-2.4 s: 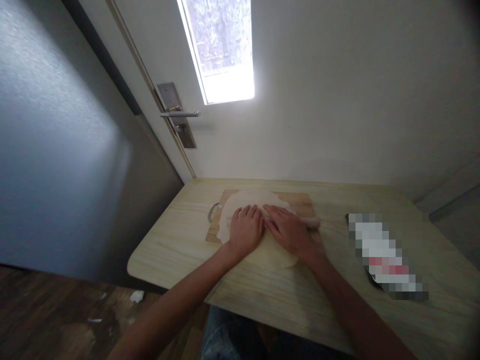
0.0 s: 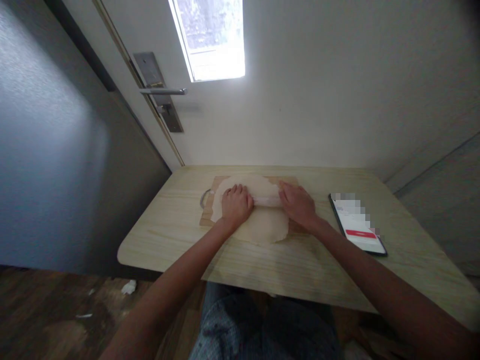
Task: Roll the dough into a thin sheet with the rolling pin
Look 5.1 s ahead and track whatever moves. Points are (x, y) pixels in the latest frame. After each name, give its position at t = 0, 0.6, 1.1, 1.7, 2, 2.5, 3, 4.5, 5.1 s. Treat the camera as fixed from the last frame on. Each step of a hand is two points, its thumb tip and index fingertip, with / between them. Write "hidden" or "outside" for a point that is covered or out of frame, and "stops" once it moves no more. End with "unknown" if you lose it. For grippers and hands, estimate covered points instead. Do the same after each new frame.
wooden rolling pin: (269, 202) (266, 191) (265, 188) (265, 183) (266, 183) (264, 182) (263, 186) (262, 183) (263, 180)
left hand: (249, 195)/(247, 191) (252, 181)/(251, 183) (252, 177)/(250, 181) (250, 168)/(246, 172) (249, 165)/(246, 169) (247, 165)/(245, 168) (249, 175)/(246, 180) (251, 172)/(246, 176) (249, 166)/(246, 169)
right hand: (282, 191)/(280, 183) (277, 175)/(278, 166) (275, 165)/(277, 165) (274, 155)/(276, 160) (274, 152)/(276, 157) (275, 153)/(276, 158) (275, 168)/(276, 171) (269, 167)/(275, 173) (267, 158)/(275, 167)

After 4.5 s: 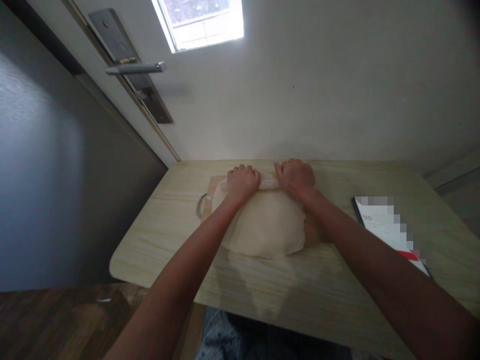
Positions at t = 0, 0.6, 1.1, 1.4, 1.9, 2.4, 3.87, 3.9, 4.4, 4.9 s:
left hand: (254, 171)/(250, 174) (253, 162)/(249, 165) (254, 168)/(250, 172) (256, 178)/(252, 179) (257, 182)/(253, 182) (256, 172)/(252, 175) (254, 157)/(251, 160) (254, 157)/(251, 160) (254, 158)/(251, 161) (256, 165)/(251, 170)
right hand: (276, 165)/(283, 171) (275, 152)/(284, 162) (278, 162)/(283, 171) (281, 174)/(284, 179) (276, 178)/(283, 180) (273, 168)/(283, 173) (273, 148)/(279, 155) (274, 148)/(279, 155) (275, 151)/(279, 158) (277, 162)/(281, 170)

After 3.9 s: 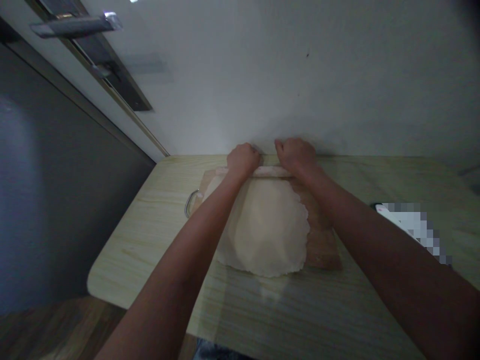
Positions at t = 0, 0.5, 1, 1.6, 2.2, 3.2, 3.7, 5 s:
wooden rolling pin: (270, 172) (270, 173) (270, 178) (269, 187) (270, 183) (269, 172) stops
left hand: (253, 152)/(250, 154) (253, 153)/(250, 156) (255, 162)/(249, 167) (257, 179)/(251, 178) (257, 170)/(251, 170) (257, 154)/(250, 159) (256, 156)/(249, 161) (258, 164)/(252, 168)
right hand: (277, 141)/(283, 149) (278, 145)/(283, 153) (281, 159)/(285, 168) (283, 179)/(285, 181) (283, 170)/(286, 172) (280, 153)/(283, 157) (281, 155)/(284, 160) (281, 164)/(285, 168)

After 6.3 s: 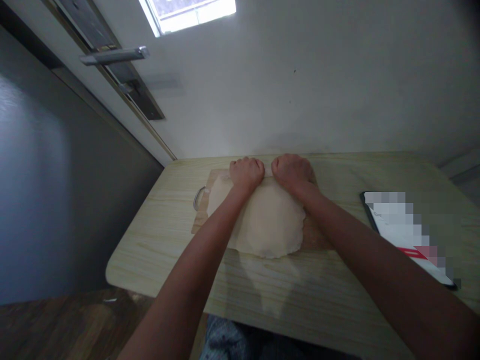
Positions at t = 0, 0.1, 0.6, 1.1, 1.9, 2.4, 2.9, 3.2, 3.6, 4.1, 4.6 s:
wooden rolling pin: (269, 172) (268, 172) (268, 172) (268, 171) (269, 172) (270, 178) (270, 183) (270, 181) (269, 179) (269, 173) (269, 171)
left hand: (258, 160)/(253, 166) (257, 160)/(253, 166) (258, 160)/(253, 166) (257, 160)/(253, 165) (258, 161)/(253, 165) (261, 169)/(255, 171) (262, 178)/(257, 167) (262, 177)/(257, 165) (261, 170)/(256, 171) (260, 161)/(255, 165) (259, 159)/(254, 164)
right hand: (278, 160)/(281, 164) (278, 160)/(281, 164) (277, 160)/(281, 164) (278, 160)/(281, 164) (278, 161)/(280, 166) (278, 170)/(280, 174) (277, 178)/(279, 181) (277, 177)/(279, 179) (276, 171)/(279, 174) (275, 160)/(279, 165) (275, 158)/(279, 164)

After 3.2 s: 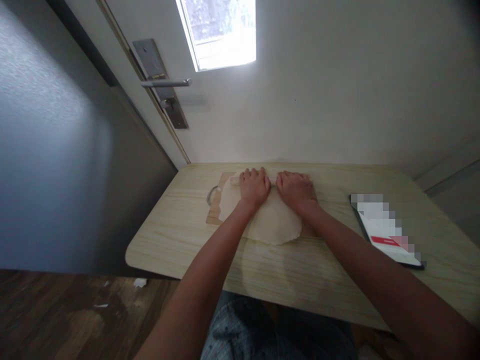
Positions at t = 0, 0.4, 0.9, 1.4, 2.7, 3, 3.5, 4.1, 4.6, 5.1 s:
left hand: (267, 177)/(263, 169) (266, 172)/(261, 174) (265, 165)/(260, 169) (265, 164)/(259, 169) (268, 169)/(263, 173) (267, 169)/(262, 173) (267, 169)/(262, 173) (270, 183)/(263, 166) (276, 240)/(278, 210) (241, 237)/(259, 226)
right hand: (279, 178)/(281, 181) (279, 174)/(281, 177) (278, 165)/(281, 171) (278, 164)/(281, 170) (281, 170)/(283, 176) (280, 171)/(281, 176) (275, 178)/(279, 179) (275, 179)/(278, 178) (276, 179)/(278, 178) (277, 176)/(279, 176)

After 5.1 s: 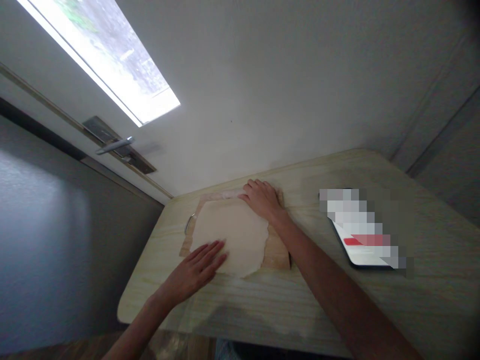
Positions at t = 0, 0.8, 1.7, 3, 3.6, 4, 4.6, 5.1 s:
wooden rolling pin: (241, 194) (239, 191) (241, 193) (242, 195) (242, 197) (235, 213) (239, 213) (242, 207)
sheet of dough: (230, 236) (234, 246) hidden (239, 251) (237, 252) stops
right hand: (241, 196)/(246, 193) (242, 193)/(247, 190) (242, 194)/(248, 191) (242, 195)/(247, 192) (245, 199)/(252, 195) (240, 221)/(246, 213) (234, 208)/(238, 195) (233, 193)/(238, 186)

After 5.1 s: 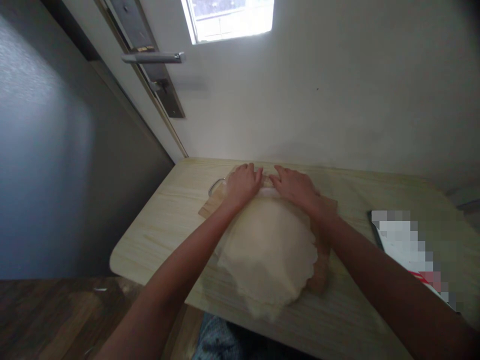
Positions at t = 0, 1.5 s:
left hand: (261, 169)/(253, 172) (259, 186)/(254, 183)
right hand: (271, 176)/(275, 170) (281, 186)/(283, 187)

